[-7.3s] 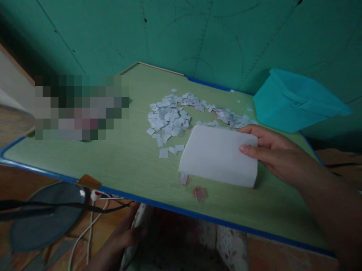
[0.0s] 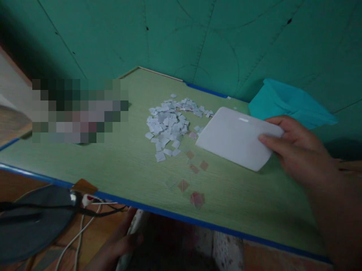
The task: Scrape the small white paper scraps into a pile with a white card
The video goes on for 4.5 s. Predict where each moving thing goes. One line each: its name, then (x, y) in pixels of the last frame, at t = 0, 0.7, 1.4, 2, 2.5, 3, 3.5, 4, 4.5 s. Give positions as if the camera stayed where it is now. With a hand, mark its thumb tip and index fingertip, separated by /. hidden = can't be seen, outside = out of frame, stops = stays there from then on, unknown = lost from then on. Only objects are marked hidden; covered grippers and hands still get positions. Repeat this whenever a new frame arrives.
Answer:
white plastic card: (238, 139) (229, 133) (222, 133) (229, 132) (227, 132) (207, 118) (215, 127) (226, 133) (234, 148)
right hand: (257, 136)/(257, 128) (246, 131)/(243, 122) (242, 134)/(237, 124) (251, 131)/(245, 124) (247, 131)/(239, 123) (231, 120)/(224, 111) (235, 125)/(228, 117) (250, 133)/(244, 126) (256, 152)/(255, 141)

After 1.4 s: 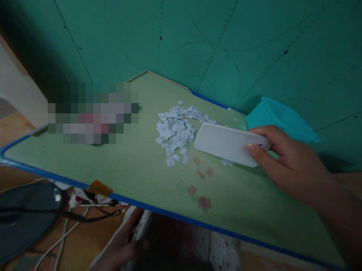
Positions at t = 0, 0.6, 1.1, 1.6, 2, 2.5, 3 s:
white plastic card: (230, 145) (236, 143) (235, 144) (217, 129) (223, 138) (232, 144) (238, 158)
right hand: (249, 147)/(243, 137) (256, 145)/(251, 138) (254, 145)/(246, 137) (240, 134)/(233, 125) (243, 138)/(235, 130) (255, 146)/(249, 140) (258, 163)/(256, 153)

